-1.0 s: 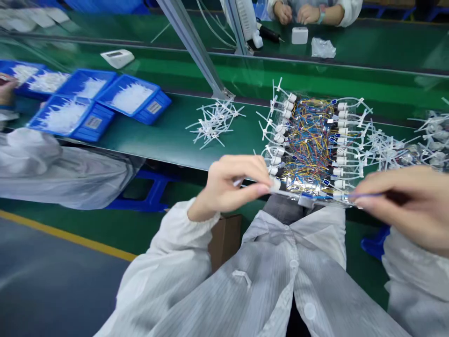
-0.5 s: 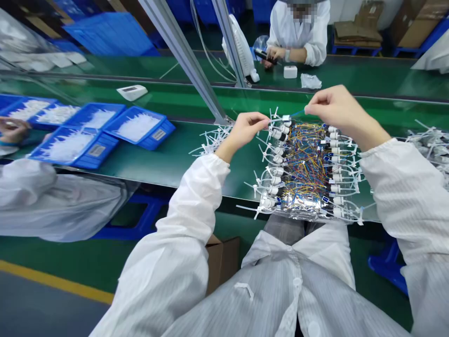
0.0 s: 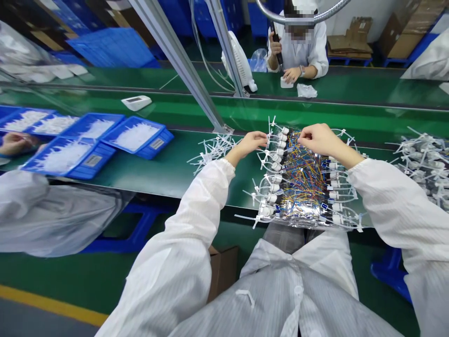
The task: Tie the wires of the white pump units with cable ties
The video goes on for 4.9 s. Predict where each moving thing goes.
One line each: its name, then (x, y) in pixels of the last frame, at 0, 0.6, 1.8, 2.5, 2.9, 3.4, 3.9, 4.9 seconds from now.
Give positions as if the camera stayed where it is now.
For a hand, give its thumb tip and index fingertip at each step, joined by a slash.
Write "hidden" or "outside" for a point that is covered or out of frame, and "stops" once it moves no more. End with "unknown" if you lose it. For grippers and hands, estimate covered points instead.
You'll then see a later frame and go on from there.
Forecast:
white pump unit with wires: (282, 138) (281, 135) (209, 174) (309, 234) (310, 243) (309, 238) (311, 238) (318, 242)
left hand: (269, 141)/(267, 138) (278, 132)/(272, 122) unknown
right hand: (301, 141)/(301, 146) (297, 134)/(296, 130) (326, 85)/(338, 94) (318, 250)/(316, 231) (310, 253)/(316, 247) (305, 240)/(309, 242) (308, 241)/(313, 243) (313, 249)/(317, 243)

